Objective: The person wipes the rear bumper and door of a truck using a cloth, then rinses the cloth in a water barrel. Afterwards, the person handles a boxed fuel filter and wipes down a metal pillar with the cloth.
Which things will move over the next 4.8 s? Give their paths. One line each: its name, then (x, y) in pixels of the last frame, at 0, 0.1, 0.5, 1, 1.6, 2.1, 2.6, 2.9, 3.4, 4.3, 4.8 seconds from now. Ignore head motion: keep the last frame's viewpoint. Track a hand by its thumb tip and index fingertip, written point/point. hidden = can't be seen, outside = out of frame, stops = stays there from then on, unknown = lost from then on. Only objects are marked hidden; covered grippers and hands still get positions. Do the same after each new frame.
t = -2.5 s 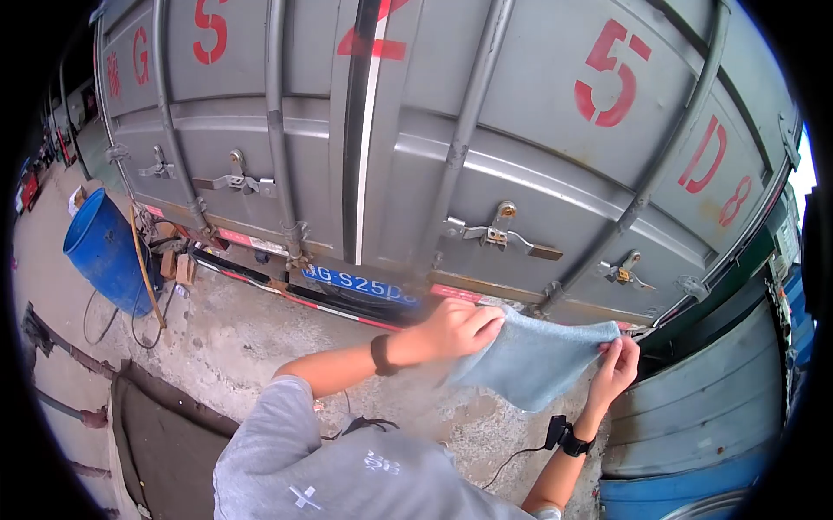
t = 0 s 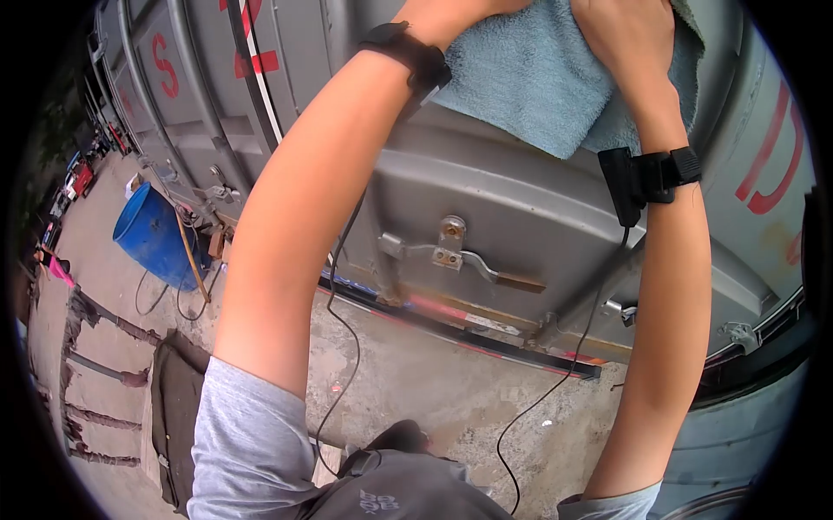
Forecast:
light blue cloth: hidden hidden hidden (554, 69) (563, 0) (561, 44) (559, 118) (660, 9) (646, 67) outside (471, 47)

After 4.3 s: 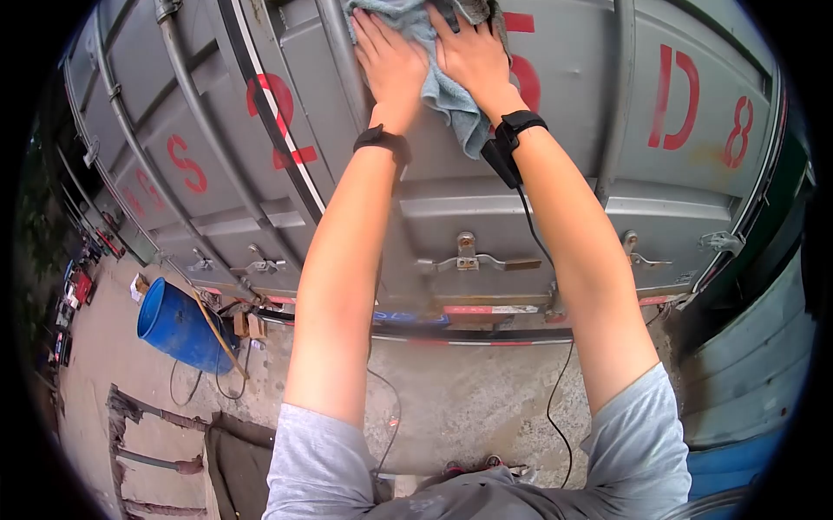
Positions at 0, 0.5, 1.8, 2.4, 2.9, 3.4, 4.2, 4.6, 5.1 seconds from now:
light blue cloth: (436, 55) (450, 128) (480, 180) (491, 177) (489, 184) (473, 170) (446, 148) (441, 130) (450, 125)
left hand: (409, 42)/(372, 14) (404, 71)/(381, 47) (384, 404)/(387, 395) (375, 412)/(375, 422) (384, 425)/(390, 434) unknown
right hand: (438, 37)/(429, 6) (431, 62)/(422, 37) (458, 116)/(441, 92) (467, 103)/(457, 85) (466, 101)/(449, 81) unknown

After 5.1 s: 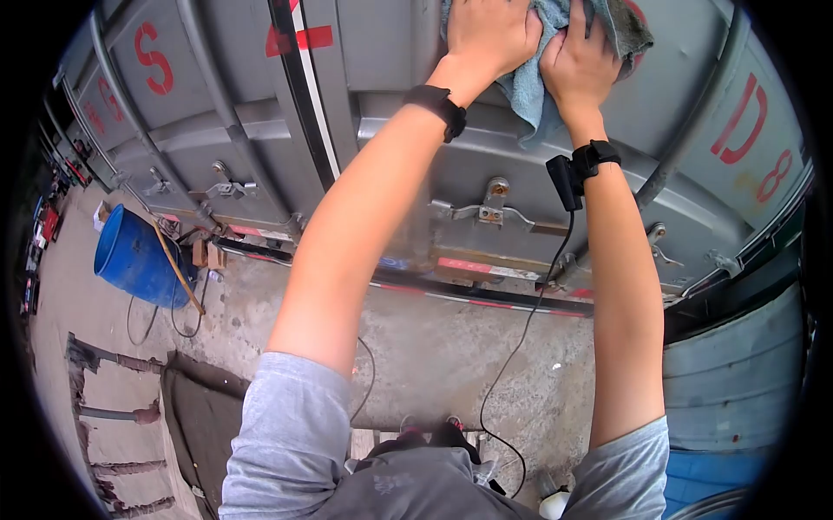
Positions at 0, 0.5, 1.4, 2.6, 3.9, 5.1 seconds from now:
light blue cloth: (544, 42) (547, 36) (544, 69) (585, 184) (405, 141) (387, 159)
left hand: (531, 10)/outside (523, 30)/outside (522, 70)/(531, 25) (577, 205)/(596, 183) (397, 145)/(387, 108) (396, 170)/(394, 138)
right hand: (562, 31)/outside (568, 41)/(578, 10) (555, 64)/(575, 23) (598, 201)/(611, 174) (431, 133)/(416, 83) (408, 162)/(416, 128)

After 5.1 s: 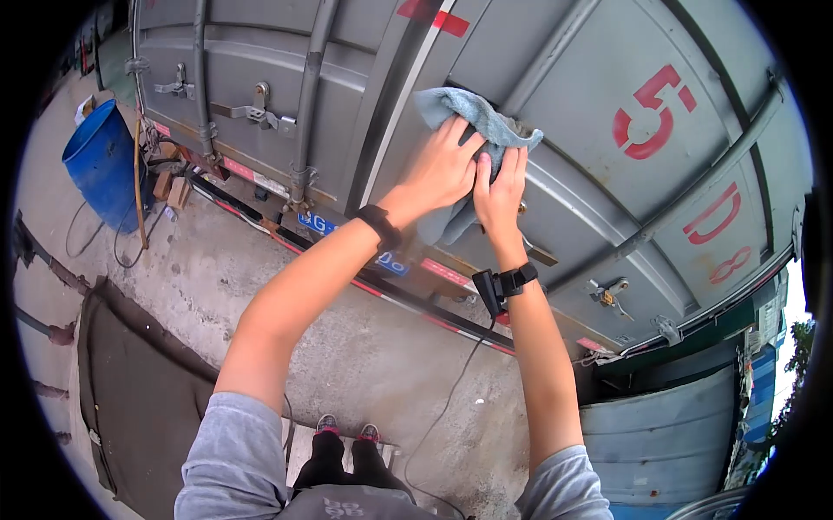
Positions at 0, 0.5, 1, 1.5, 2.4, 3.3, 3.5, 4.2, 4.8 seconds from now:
light blue cloth: (471, 146) (563, 29) (558, 20) (532, 63) (484, 142) (471, 178) (456, 212) (445, 395) (469, 438)
left hand: (474, 157)/(485, 132) (594, 23)/outside (593, 20)/outside unknown
right hand: (488, 155)/(504, 133) outside outside unknown

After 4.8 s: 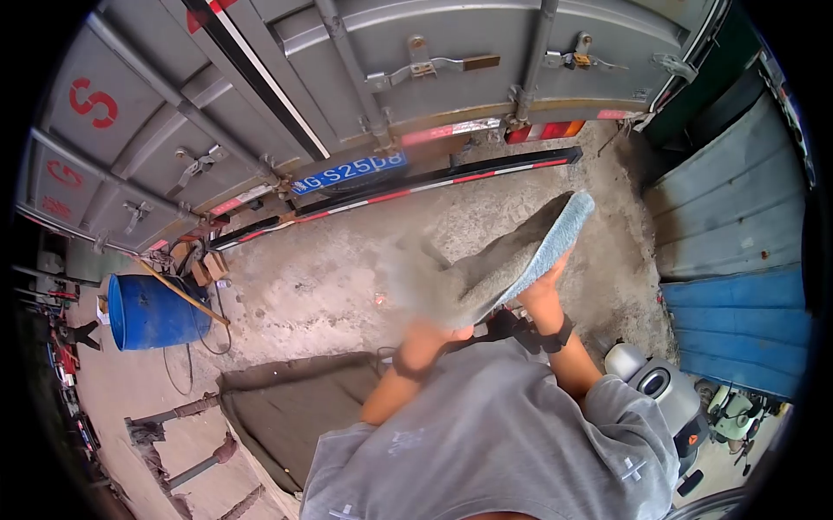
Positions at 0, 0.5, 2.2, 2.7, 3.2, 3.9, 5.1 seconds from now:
light blue cloth: (501, 264) (510, 269) hidden outside outside (523, 7) (594, 16)
left hand: (469, 297)/(478, 273) (527, 274)/(539, 237) unknown
right hand: (507, 253)/(541, 229) (522, 236)/(539, 219) unknown

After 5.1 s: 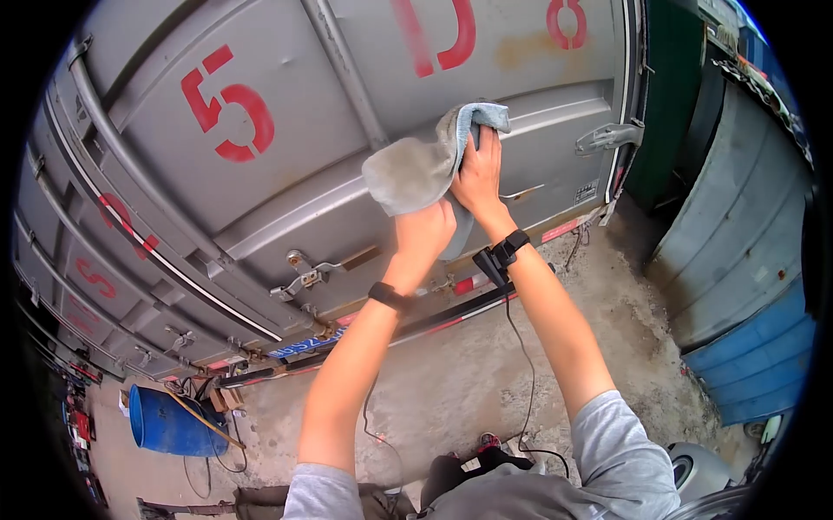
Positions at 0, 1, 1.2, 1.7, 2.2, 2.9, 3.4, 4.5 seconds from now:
light blue cloth: (436, 169) (439, 167) (445, 168) (441, 168) (530, 140) (588, 112) (466, 160) (590, 119)
left hand: (441, 202)/(436, 170) (451, 191)/(449, 176) (453, 189)/(452, 174) (460, 187)/(455, 169) (539, 156)/(530, 142) (596, 138)/(594, 113) (467, 176)/(448, 161) (577, 140)/(570, 125)
right hand: (444, 155)/(460, 121) (450, 177)/(446, 154) (452, 177)/(450, 153) (452, 179)/(454, 154) (547, 139)/(543, 119) (590, 122)/(588, 106) (487, 164)/(474, 149) (608, 113)/(611, 97)

